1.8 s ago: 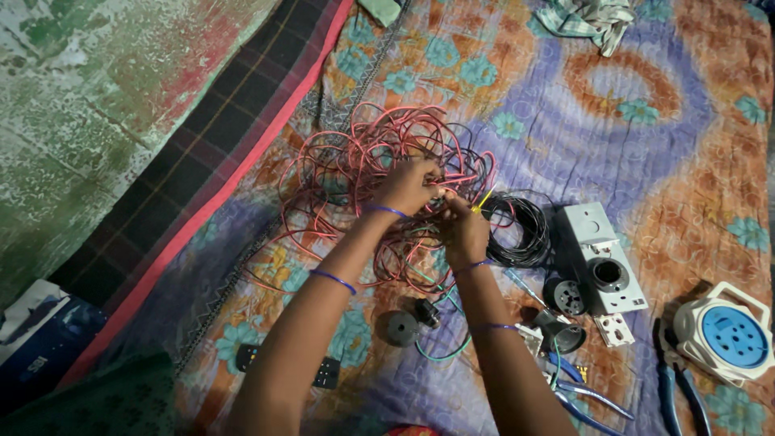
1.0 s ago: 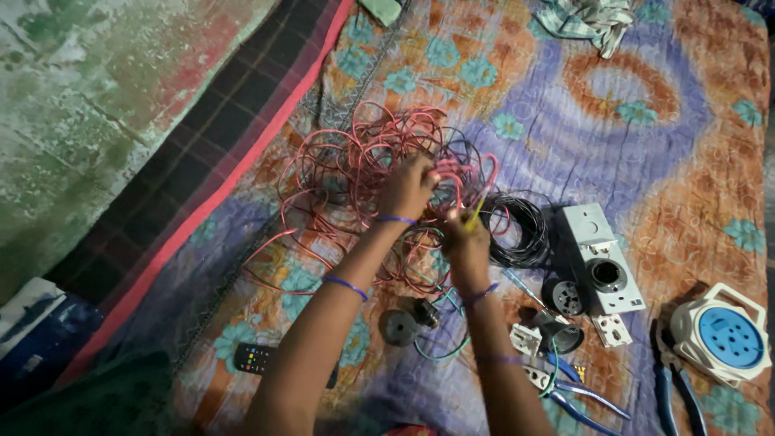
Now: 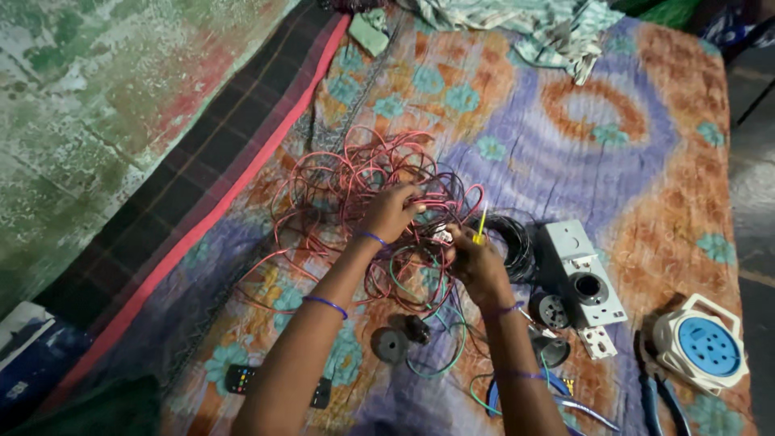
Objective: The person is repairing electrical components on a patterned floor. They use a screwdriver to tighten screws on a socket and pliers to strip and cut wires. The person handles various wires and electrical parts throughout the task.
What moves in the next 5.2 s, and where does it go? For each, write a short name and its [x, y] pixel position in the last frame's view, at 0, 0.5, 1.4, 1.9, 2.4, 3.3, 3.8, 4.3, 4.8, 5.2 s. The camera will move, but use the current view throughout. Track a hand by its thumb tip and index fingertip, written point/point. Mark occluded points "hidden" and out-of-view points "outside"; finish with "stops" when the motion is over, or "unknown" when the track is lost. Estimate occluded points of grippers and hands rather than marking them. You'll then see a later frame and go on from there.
yellow screwdriver: [480, 231] [541, 245] [543, 278] [559, 280] [471, 222] [494, 227] [500, 234] [498, 238] [480, 260] [500, 273]
left hand: [422, 204]/[417, 194] [415, 195]/[408, 187] [400, 196]/[409, 190] [420, 201]/[412, 195] [430, 225]/[442, 218] [440, 206]/[442, 198] [437, 239]/[451, 230] [425, 234]/[442, 224] [425, 227]/[437, 218] [428, 224]/[441, 214]
right hand: [454, 229]/[449, 235] [518, 245]/[502, 252] [516, 271]/[508, 272] [528, 266]/[536, 268] [449, 218]/[448, 223] [473, 227]/[466, 226] [485, 235]/[477, 239] [478, 235]/[470, 232] [469, 251]/[463, 251] [481, 265]/[476, 259]

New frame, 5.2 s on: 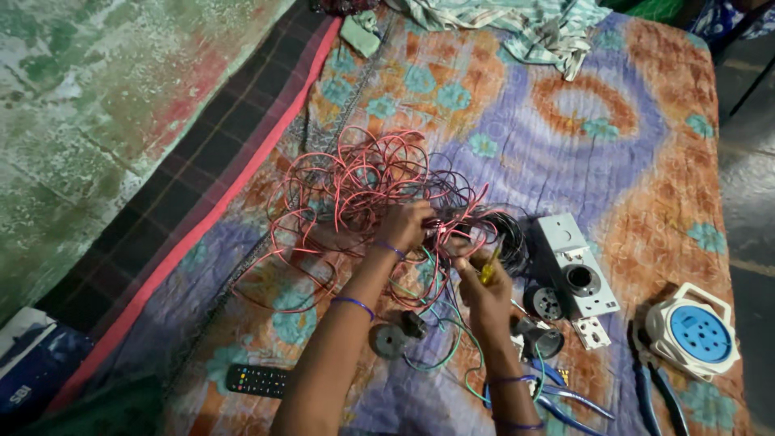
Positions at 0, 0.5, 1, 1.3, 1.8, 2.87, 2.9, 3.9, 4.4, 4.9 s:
tangled red and black wire: [363, 211] [362, 213] [364, 210] [362, 211] [363, 212] [375, 189] [376, 187] [385, 189] [365, 192] [356, 194]
yellow screwdriver: [489, 268] [490, 282] [541, 266] [479, 241] [620, 206] [651, 263] [660, 271] [566, 312] [549, 252] [527, 222]
black round holder with green wire: [541, 340] [541, 340] [541, 340] [541, 340] [541, 340] [541, 340] [541, 340] [546, 330] [541, 281] [528, 253]
left hand: [419, 223]/[431, 213] [423, 224]/[432, 217] [428, 226]/[438, 219] [433, 231]/[435, 230] [425, 236]/[427, 203] [536, 231]/[525, 243] [528, 229]/[521, 242] [491, 229]/[494, 233] [489, 245]/[491, 247] [486, 256]/[485, 260]
right hand: [470, 260]/[465, 255] [471, 267]/[481, 242] [505, 257]/[513, 233] [458, 236]/[470, 213] [590, 204]/[580, 207] [612, 265]/[594, 262] [619, 271]/[601, 270] [555, 335]/[561, 321] [548, 273]/[557, 274] [536, 236]/[538, 237]

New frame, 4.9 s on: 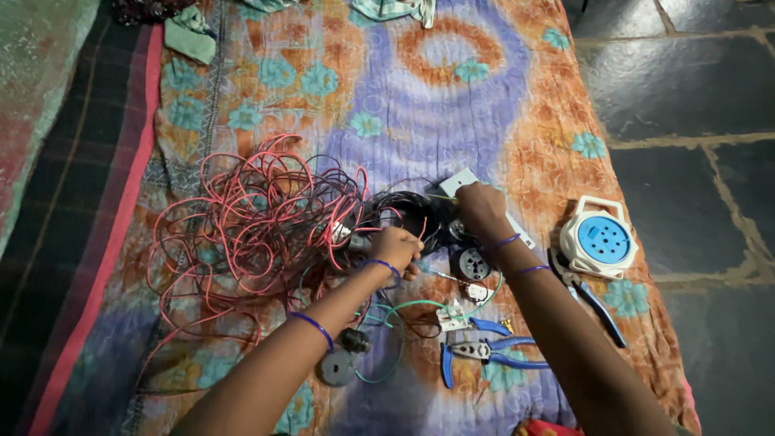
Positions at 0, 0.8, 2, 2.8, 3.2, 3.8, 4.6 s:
tangled red and black wire: [260, 230] [265, 223] [263, 232] [264, 240] [264, 234] [285, 230] [286, 222]
yellow screwdriver: [448, 199] [497, 234] [543, 260] [568, 313] stops
large blue-handled combination pliers: [490, 351] [490, 351] [490, 351] [490, 351] [507, 358] [586, 253] [545, 182]
black round holder with green wire: [459, 228] [472, 219] stops
left hand: [420, 245]/[421, 248] [448, 247]/[444, 253] [466, 246]/[458, 246] [464, 231]/[454, 229] [458, 216]/[454, 214] [418, 221]/[420, 220] [428, 198]/[426, 194]
right hand: [462, 205]/[464, 205] [475, 239]/[469, 241] [527, 272]/[532, 265] [521, 364]/[497, 323] [529, 353]/[517, 332] [601, 259]/[595, 253] [554, 203]/[530, 186]

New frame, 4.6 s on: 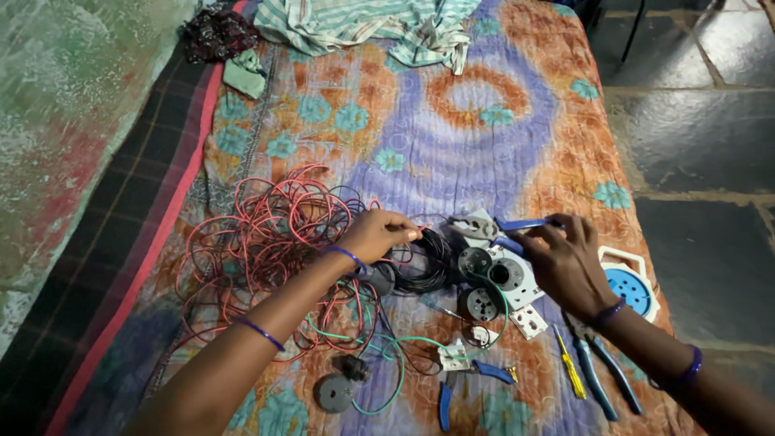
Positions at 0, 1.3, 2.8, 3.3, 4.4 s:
tangled red and black wire: [281, 248] [271, 249] [262, 254] [261, 255] [254, 258]
large blue-handled combination pliers: [500, 231] [493, 229] [500, 234] [491, 236] [495, 262]
left hand: [414, 237]/[415, 233] [426, 230]/[431, 224] [412, 225]/[414, 219] [420, 236]/[422, 231] [417, 237]/[420, 233]
right hand: [535, 252]/[511, 233] [536, 239]/[510, 226] [547, 251]/[521, 237] [540, 247]/[517, 234] [540, 303]/[532, 310]

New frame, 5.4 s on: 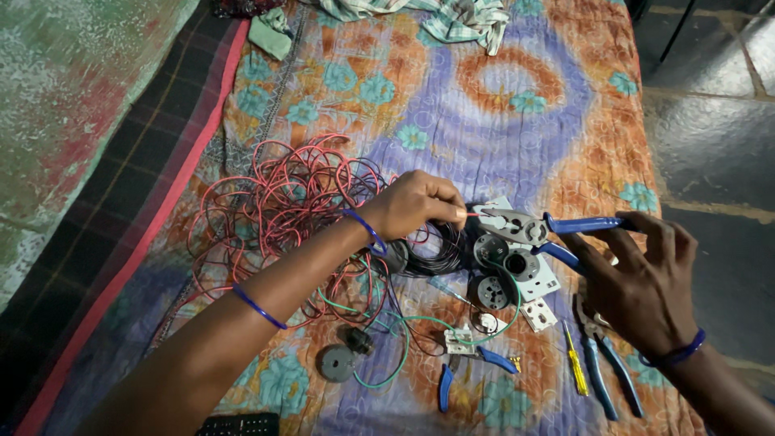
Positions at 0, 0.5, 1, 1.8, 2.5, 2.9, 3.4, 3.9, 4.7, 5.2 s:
large blue-handled combination pliers: [544, 231] [547, 237] [543, 239] [538, 264] [581, 247] [570, 234] [554, 233] [554, 237] [562, 262] [572, 271]
left hand: [460, 215]/[459, 224] [458, 221]/[457, 229] [456, 222]/[464, 224] [464, 232]/[468, 224] [444, 228]/[441, 219] [455, 236]/[456, 229] [462, 242]/[462, 234] [464, 243]/[467, 235] [466, 242]/[467, 240] [447, 229]/[446, 232]
right hand: [592, 265]/[567, 237] [593, 265]/[582, 245] [583, 270]/[577, 253] [576, 312]/[561, 312] [604, 305]/[594, 292] [608, 281]/[589, 249] [601, 270]/[581, 236] [610, 274]/[596, 245] [609, 316]/[598, 313] [638, 316]/[629, 318]

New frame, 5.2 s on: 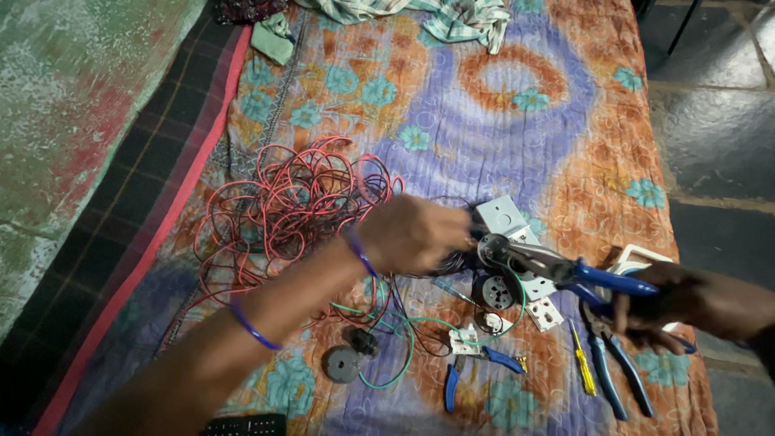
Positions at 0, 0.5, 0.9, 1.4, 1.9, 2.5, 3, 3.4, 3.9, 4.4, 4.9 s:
large blue-handled combination pliers: [572, 272] [566, 254] [547, 249] [546, 252] [550, 254] [545, 258] [565, 305] [599, 347] [565, 370] stops
left hand: [444, 233]/[443, 236] [434, 217]/[433, 214] [455, 235]/[456, 233] [463, 242]/[469, 242] [466, 245]/[470, 246] [465, 241]/[466, 232] [491, 276]/[488, 271] [442, 229]/[439, 223] [460, 231]/[465, 218] [474, 241]/[498, 227] [484, 245]/[502, 224]
right hand: [639, 317]/[630, 320] [611, 298]/[601, 276] [592, 292]/[573, 253] [592, 287]/[575, 257] [599, 289]/[584, 260] [596, 305]/[584, 276] [611, 351]/[598, 352] [626, 388]/[624, 394] [579, 413]/[578, 393] [523, 305]/[519, 286] [504, 251]/[501, 255]

